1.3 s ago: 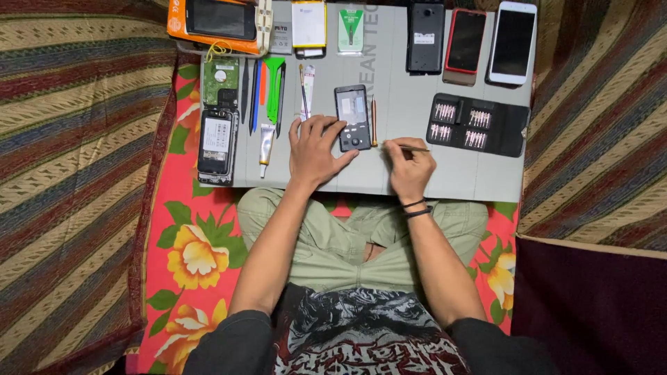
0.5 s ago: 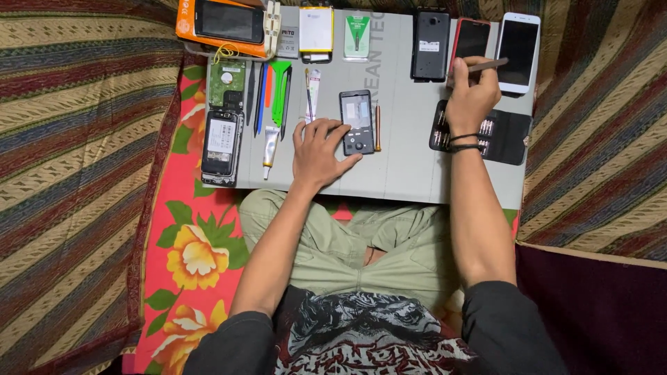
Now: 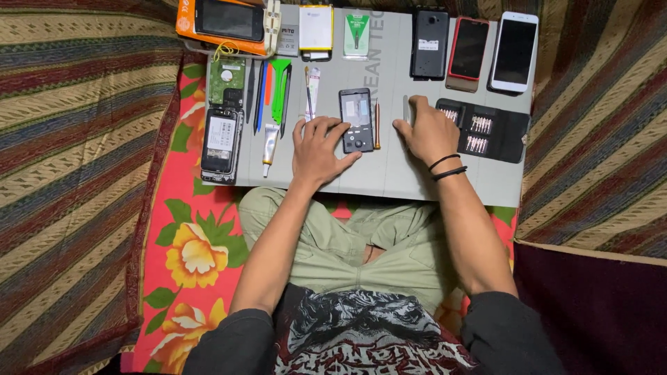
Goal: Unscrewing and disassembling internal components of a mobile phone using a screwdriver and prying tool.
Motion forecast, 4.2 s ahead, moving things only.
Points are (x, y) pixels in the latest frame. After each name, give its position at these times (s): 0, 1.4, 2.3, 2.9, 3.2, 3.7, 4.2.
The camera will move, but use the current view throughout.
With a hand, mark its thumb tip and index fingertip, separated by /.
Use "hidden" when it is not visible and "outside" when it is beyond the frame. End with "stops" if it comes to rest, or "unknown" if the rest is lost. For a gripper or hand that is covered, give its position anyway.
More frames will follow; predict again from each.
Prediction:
copper precision screwdriver: (377, 124) (379, 126) (366, 134) hidden hidden hidden hidden
right hand: (398, 122)/(415, 104) (381, 131)/(381, 125) (372, 136)/(379, 138) (362, 123)/(367, 128) (366, 123)/(369, 128) (365, 122)/(367, 120) (356, 129)/(351, 120)

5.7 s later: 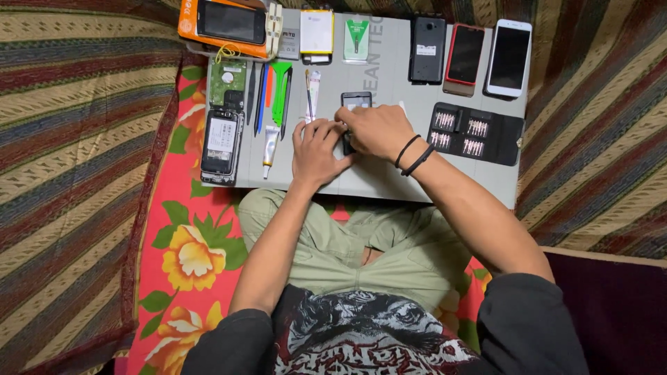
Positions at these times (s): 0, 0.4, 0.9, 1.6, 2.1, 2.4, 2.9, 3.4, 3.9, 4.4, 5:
copper precision screwdriver: hidden hidden hidden (378, 117) (444, 67) (440, 70) (437, 71) (442, 66) (440, 86) (413, 112) (412, 114)
right hand: (359, 135)/(351, 121) (354, 130)/(358, 118) (362, 130)/(359, 119) (385, 118)/(382, 114) (450, 68)/(454, 73) (451, 73)/(455, 76) (444, 81)/(437, 71) (450, 75)/(443, 59) (448, 94)/(434, 78) (417, 124)/(415, 109) (408, 127)/(412, 110)

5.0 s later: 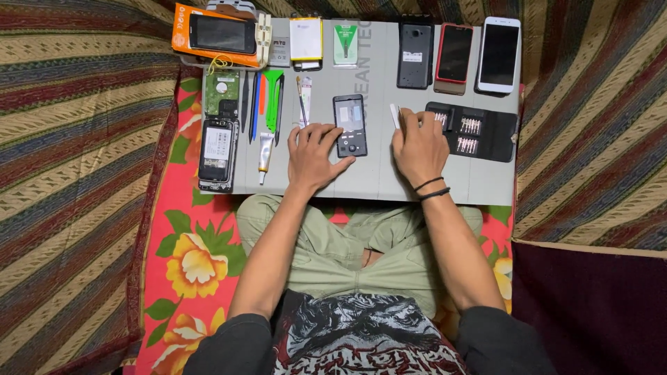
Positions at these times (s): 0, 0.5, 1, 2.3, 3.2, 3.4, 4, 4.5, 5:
flat metal pry tool with white label: (304, 103) (304, 103) (304, 103) (298, 105) (320, 98) (320, 98) (380, 155) (392, 163) (389, 167)
left hand: (356, 156)/(342, 129) (356, 157)/(342, 130) (342, 143)/(329, 128) (322, 136)/(309, 123) (312, 111)/(316, 98) (308, 112)/(310, 95) (369, 160)/(376, 144) (383, 246)/(412, 256) (321, 265)/(381, 243)
right hand: (401, 130)/(405, 113) (398, 149)/(395, 145) (401, 148)/(403, 134) (403, 148)/(401, 144) (401, 147)/(398, 144) (400, 147)/(398, 143) (388, 159)/(386, 139) (403, 158)/(392, 142) (397, 155)/(393, 143)

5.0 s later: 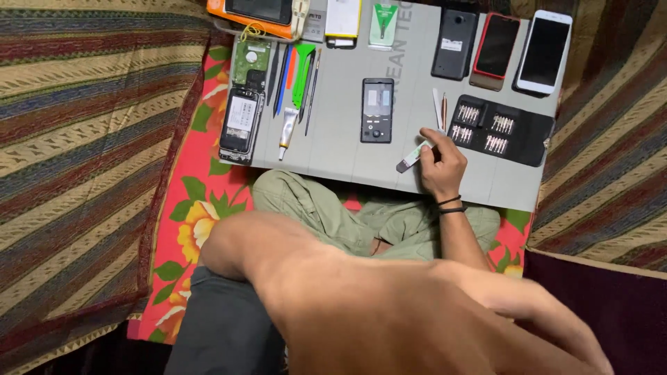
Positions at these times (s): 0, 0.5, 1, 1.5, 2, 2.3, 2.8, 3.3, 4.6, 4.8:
black phone with exposed back: (377, 110) (376, 109) (376, 107) (381, 108) (388, 111) (388, 115) (391, 119) (392, 120) (378, 117) (378, 117)
flat metal pry tool with white label: (416, 155) (415, 155) (417, 154) (419, 160) (424, 166) (425, 167) (435, 131) hidden (433, 153) (430, 153)
left hand: (357, 250)/(422, 235) (445, 109)/(461, 117) (394, 122)/(364, 80) (387, 123)/(366, 90) (392, 125)/(379, 92) (391, 131)/(379, 95) (393, 141)/(382, 98) (401, 142)/(391, 88) (393, 137)/(379, 87) (392, 137)/(381, 87)
right hand: (424, 144)/(422, 131) (423, 146)/(425, 132) (424, 139)/(421, 129) (428, 138)/(422, 132) (435, 139)/(427, 133) (436, 138)/(427, 133) (418, 119)/(414, 109) (407, 128)/(411, 122) (423, 147)/(425, 131) (419, 148)/(419, 135)

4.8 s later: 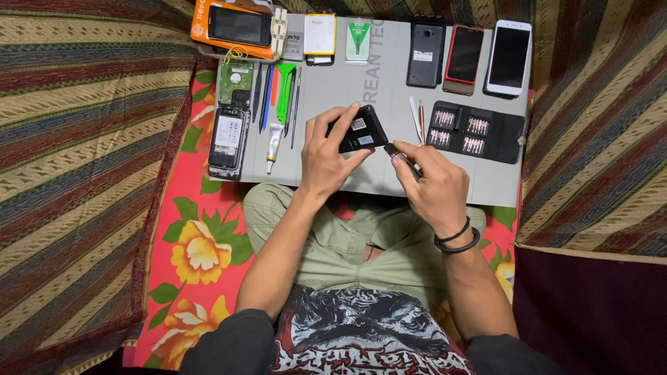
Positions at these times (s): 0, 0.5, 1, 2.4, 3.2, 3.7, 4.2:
black phone with exposed back: (357, 131) (358, 131) (358, 133) (383, 159) (395, 154) (398, 144) (393, 148)
flat metal pry tool with white label: (406, 162) (408, 163) (409, 164) (415, 148) (420, 143) (423, 140) (417, 147)
left hand: (373, 149)/(357, 103) (367, 147)/(362, 107) (368, 151)/(361, 107) (389, 172)/(392, 133) (380, 167)/(400, 154) (389, 190)/(387, 156) (388, 197)/(387, 154)
right hand: (397, 158)/(396, 145) (399, 159)/(395, 146) (399, 159)/(395, 151) (418, 142)/(399, 131) (406, 141)/(400, 122) (401, 141)/(417, 103) (393, 152)/(407, 108)

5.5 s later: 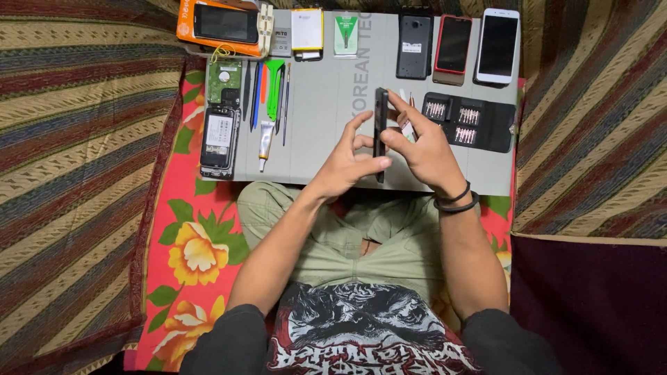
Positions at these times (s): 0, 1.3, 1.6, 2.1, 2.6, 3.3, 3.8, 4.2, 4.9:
black phone with exposed back: (380, 135) (333, 123) (330, 125) (330, 127) (339, 126) (359, 141) (368, 142) stops
flat metal pry tool with white label: (407, 129) (406, 182) (402, 183) (398, 184) (406, 181) (439, 155) (440, 158) (441, 160) (448, 157)
left hand: (387, 163)/(368, 115) (339, 119)/(334, 130) (337, 118)/(333, 131) (335, 119)/(334, 131) (340, 123)/(349, 124) (384, 166)/(354, 121) (393, 165)/(357, 113) stops
right hand: (381, 136)/(391, 95) (384, 166)/(389, 155) (379, 164)/(382, 156) (377, 163)/(378, 154) (382, 160)/(385, 155) (409, 142)/(416, 134) (413, 143)/(418, 135) (414, 143)/(420, 136) (419, 143)/(424, 135)

